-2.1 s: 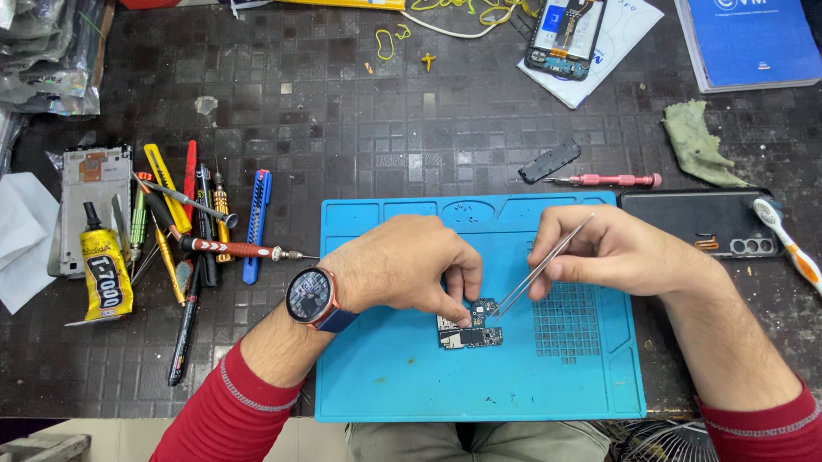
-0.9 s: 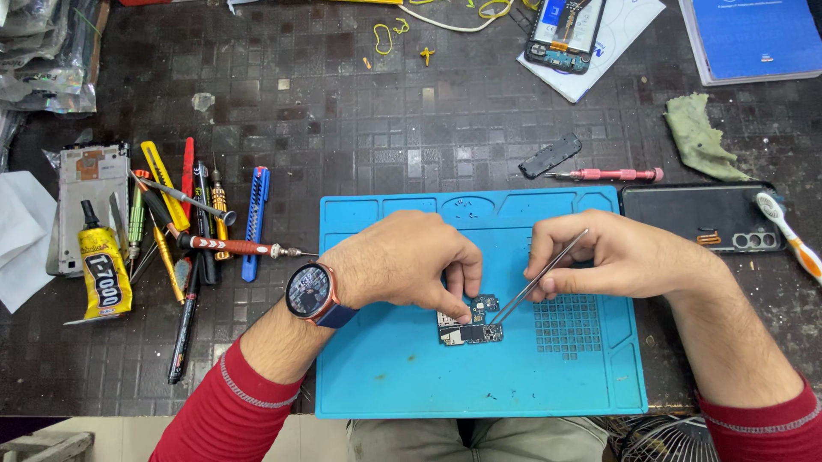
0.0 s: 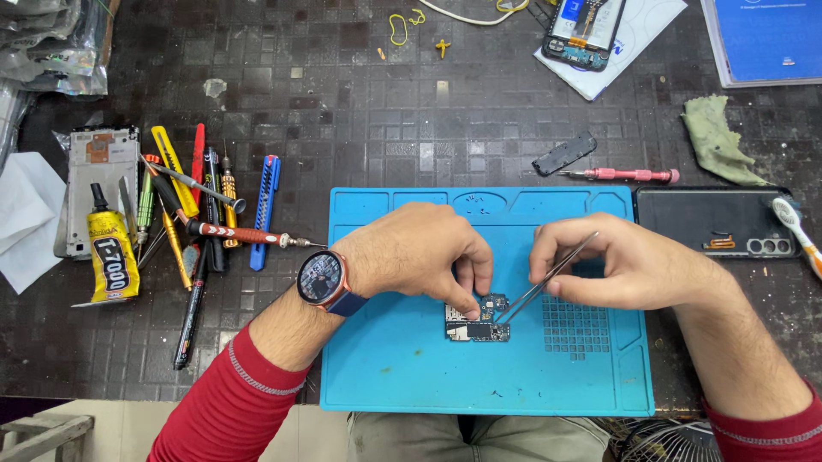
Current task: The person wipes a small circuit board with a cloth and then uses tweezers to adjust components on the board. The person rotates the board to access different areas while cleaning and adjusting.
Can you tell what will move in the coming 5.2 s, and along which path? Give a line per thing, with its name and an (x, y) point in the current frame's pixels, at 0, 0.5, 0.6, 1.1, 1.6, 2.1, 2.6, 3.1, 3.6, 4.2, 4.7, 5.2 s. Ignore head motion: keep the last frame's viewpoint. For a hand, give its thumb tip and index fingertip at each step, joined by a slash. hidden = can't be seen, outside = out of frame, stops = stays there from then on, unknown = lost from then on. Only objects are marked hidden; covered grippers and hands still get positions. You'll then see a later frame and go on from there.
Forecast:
metal tweezers: (548, 276) (535, 271) (531, 272) (525, 266) (525, 266) (526, 274) (526, 275) (528, 275) (531, 283) stops
right hand: (554, 292)/(538, 283) (531, 296)/(515, 281) (529, 297)/(511, 283) (524, 290)/(509, 278) (525, 290)/(509, 278) (523, 295)/(512, 287) (524, 298)/(511, 289) (525, 300)/(511, 290) (525, 309)/(520, 302) (530, 318)/(524, 314) (530, 318)/(524, 315) (532, 310)/(528, 306)

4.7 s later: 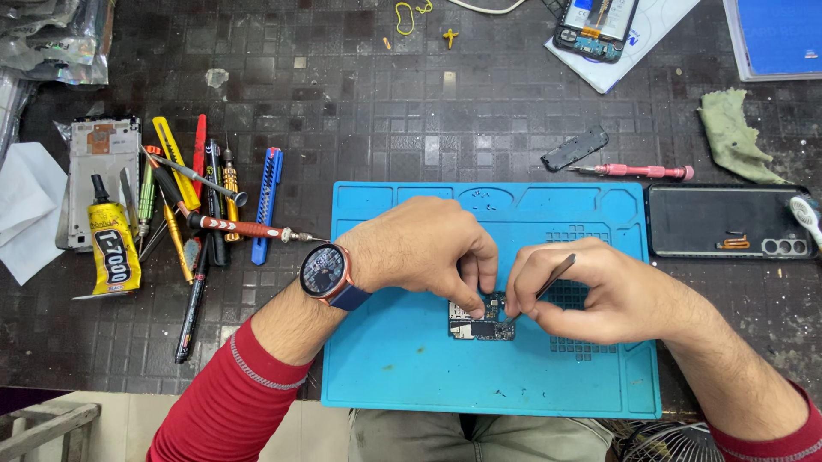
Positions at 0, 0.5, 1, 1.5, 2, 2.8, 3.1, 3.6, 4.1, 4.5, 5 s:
metal tweezers: (541, 287) (543, 284) (545, 251) (547, 251) (545, 261) (547, 258) (547, 257) stops
right hand: (537, 316)/(531, 312) (539, 307)/(535, 303) (538, 279)/(530, 259) (536, 274)/(534, 256) (535, 291)/(532, 272) (533, 288)/(534, 273) (532, 286)/(532, 270) (533, 283)/(535, 271) (532, 280)/(538, 272) (533, 283)/(540, 274) (537, 286)/(544, 275)

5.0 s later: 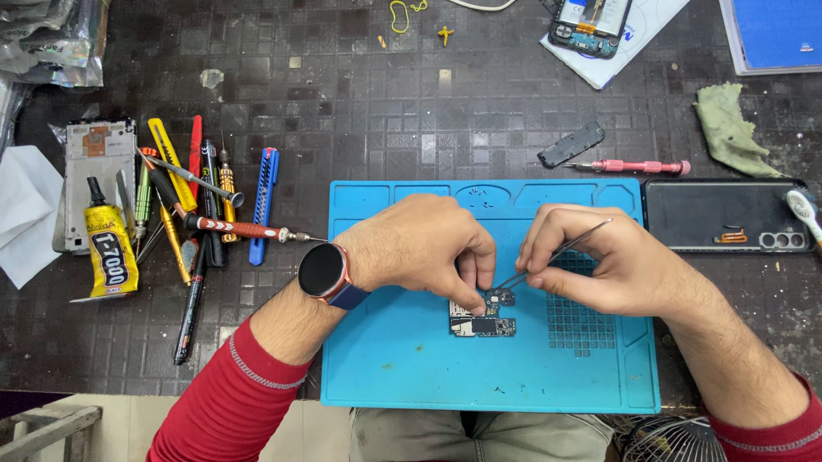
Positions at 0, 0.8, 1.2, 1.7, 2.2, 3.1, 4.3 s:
metal tweezers: (551, 257) (567, 274) (573, 281) (572, 278) (586, 267) (545, 230) (563, 244)
right hand: (535, 284)/(541, 273) (540, 299)/(547, 294) (538, 304)/(550, 298) (540, 303)/(554, 296) (554, 292)/(571, 287) (552, 234)/(534, 190) (546, 259)/(548, 239)

